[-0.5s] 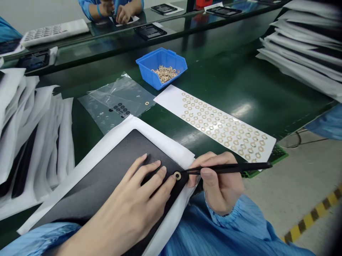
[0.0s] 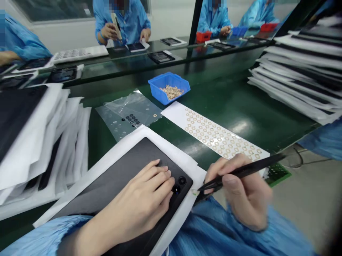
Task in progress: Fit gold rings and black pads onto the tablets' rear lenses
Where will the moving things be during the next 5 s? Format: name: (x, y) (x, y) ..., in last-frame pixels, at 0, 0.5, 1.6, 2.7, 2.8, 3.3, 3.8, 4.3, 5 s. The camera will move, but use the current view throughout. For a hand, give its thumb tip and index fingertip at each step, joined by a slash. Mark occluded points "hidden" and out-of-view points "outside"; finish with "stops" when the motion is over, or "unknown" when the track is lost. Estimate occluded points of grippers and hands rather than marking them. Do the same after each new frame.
black tweezers: (240, 173) (171, 64) (131, 112) (124, 110) (125, 111) (125, 111) (129, 97) (195, 164) (188, 160)
clear plastic bag with black pads: (130, 115) (130, 115) (126, 116) (125, 105) (125, 106) (129, 106) (125, 112) (128, 116) (132, 114)
left hand: (169, 192)/(177, 184) (168, 194)/(172, 192) (109, 128)/(101, 127) (121, 113)/(122, 115) (121, 113)/(123, 115) (123, 114)/(124, 117) (118, 120)/(102, 111) (125, 122)/(118, 126) (129, 125)/(120, 119)
right hand: (227, 173)/(222, 175) (166, 68)/(164, 67) (126, 117)/(130, 116) (121, 113)/(123, 114) (121, 113)/(124, 114) (124, 113)/(128, 117) (125, 107)/(132, 110) (187, 182)/(190, 185) (185, 179)/(189, 182)

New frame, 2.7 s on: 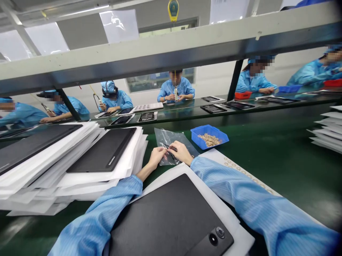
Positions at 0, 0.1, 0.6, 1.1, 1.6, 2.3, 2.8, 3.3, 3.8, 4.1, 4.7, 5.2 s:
black tweezers: (170, 147) (171, 148) (171, 148) (179, 140) (236, 216) (228, 211) (222, 216) (205, 173) (176, 152) (174, 153) (185, 145) (187, 144)
clear plastic bag with black pads: (171, 144) (171, 144) (174, 145) (171, 149) (174, 153) (175, 152) (174, 153) (173, 152) (166, 149) (166, 149) (172, 148) (173, 149)
round black lens pad: hidden hidden hidden hidden (221, 232) (220, 237) (220, 239) (224, 238) stops
left hand: (168, 149)/(168, 151) (168, 149)/(168, 151) (169, 150)/(168, 153) (164, 154)/(157, 145) (171, 157)/(166, 159) (172, 160)/(166, 154) (172, 160)/(166, 153) (173, 160)/(166, 152) (172, 158)/(165, 154) (172, 158)/(163, 154) (169, 160)/(168, 154) (167, 158)/(167, 152)
right hand: (168, 150)/(169, 150) (168, 150)/(169, 151) (170, 150)/(172, 153) (174, 147)/(178, 149) (226, 234)/(231, 241) (224, 232)/(229, 240) (225, 236)/(233, 241) (195, 191)/(206, 189) (171, 163)/(173, 155) (171, 162)/(171, 159) (184, 148)/(185, 149) (190, 148)/(191, 147)

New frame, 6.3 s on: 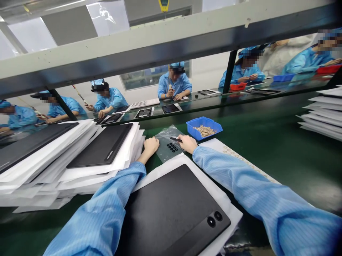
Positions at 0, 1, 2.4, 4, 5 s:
black tweezers: (177, 140) (178, 139) (217, 201) (249, 186) (240, 144)
black tablet on white foam sheet: (171, 213) (171, 213) (165, 229) (99, 143) (105, 143)
left hand: (158, 140)/(155, 138) (166, 143)/(165, 137) (160, 171)/(158, 174) (103, 130)/(99, 130) (215, 165)/(216, 162)
right hand: (179, 141)/(179, 140) (179, 141)/(181, 138) (211, 203)/(224, 208) (246, 189)/(249, 193) (228, 146)/(230, 153)

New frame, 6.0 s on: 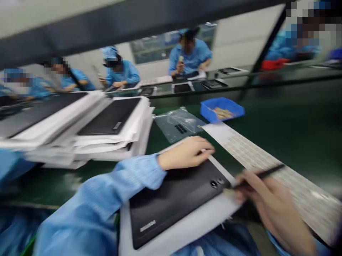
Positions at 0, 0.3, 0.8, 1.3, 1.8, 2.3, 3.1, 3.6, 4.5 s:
black tweezers: (258, 177) (252, 171) (255, 171) (256, 172) (257, 172) (268, 179) (265, 183) (242, 81) (187, 122)
small gold ring: (227, 192) (221, 180) (222, 178) (222, 178) (222, 178) (224, 175) (237, 189) hidden hidden
left hand: (215, 157)/(219, 160) (201, 176)/(208, 177) (205, 186)/(221, 187) (204, 186)/(220, 187) (204, 186)/(220, 186) (209, 187)/(224, 180) (209, 186)/(217, 176) (210, 187)/(218, 182) unknown
right hand: (243, 174)/(240, 181) (240, 162)/(238, 172) (243, 165)/(240, 173) (242, 165)/(240, 174) (241, 165)/(241, 175) (247, 174)/(247, 177) (248, 177)/(247, 182) (230, 88)/(232, 89) (188, 125)/(189, 122)

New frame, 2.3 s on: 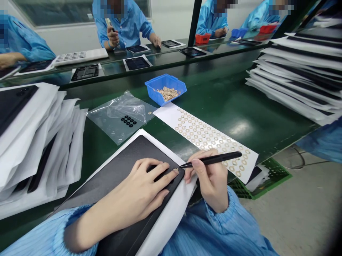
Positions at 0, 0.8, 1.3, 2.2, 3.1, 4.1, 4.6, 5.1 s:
black tweezers: (211, 160) (209, 168) (174, 50) (134, 112) (137, 108) (134, 117) (134, 118) (138, 115)
clear plastic bag with black pads: (122, 116) (122, 116) (122, 116) (122, 116) (123, 108) (120, 107) (118, 107) (117, 115)
small gold ring: (176, 171) (188, 189) hidden hidden hidden hidden hidden hidden
left hand: (165, 188)/(178, 173) (165, 187)/(171, 171) (165, 190)/(173, 179) unknown
right hand: (195, 160)/(195, 164) (195, 171)/(196, 172) (164, 61)/(166, 62) (136, 115)/(137, 111) (135, 112)/(137, 109) (131, 122)/(135, 125) (134, 124)/(135, 124) (143, 129)/(146, 130)

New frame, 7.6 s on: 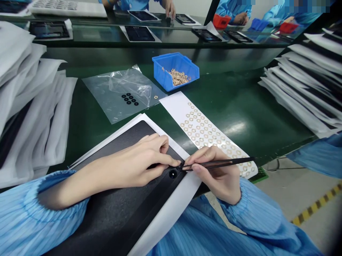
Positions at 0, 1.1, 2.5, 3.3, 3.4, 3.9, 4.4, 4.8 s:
black tweezers: (219, 164) (222, 169) (221, 166) (122, 90) (120, 92) (156, 105) (149, 112) (186, 88)
black tablet on white foam sheet: (120, 192) (120, 192) (120, 192) (120, 192) (120, 192) (120, 192) (117, 190) (104, 148)
round black lens pad: (180, 166) (179, 167) (180, 166) (179, 164) (179, 164) (179, 164) (179, 164) (191, 130)
left hand: (166, 166)/(181, 168) (167, 165)/(182, 167) (168, 165)/(182, 166) (167, 167)/(176, 158) (166, 167)/(175, 159) (145, 124)/(141, 124) (142, 110)/(135, 126) (45, 72)/(48, 102)
right hand: (193, 166)/(198, 166) (192, 170)/(198, 168) (195, 165)/(200, 165) (109, 95)/(121, 98) (109, 100)/(118, 101) (149, 113)/(158, 119) (141, 126)/(145, 123) (178, 78)/(177, 91)

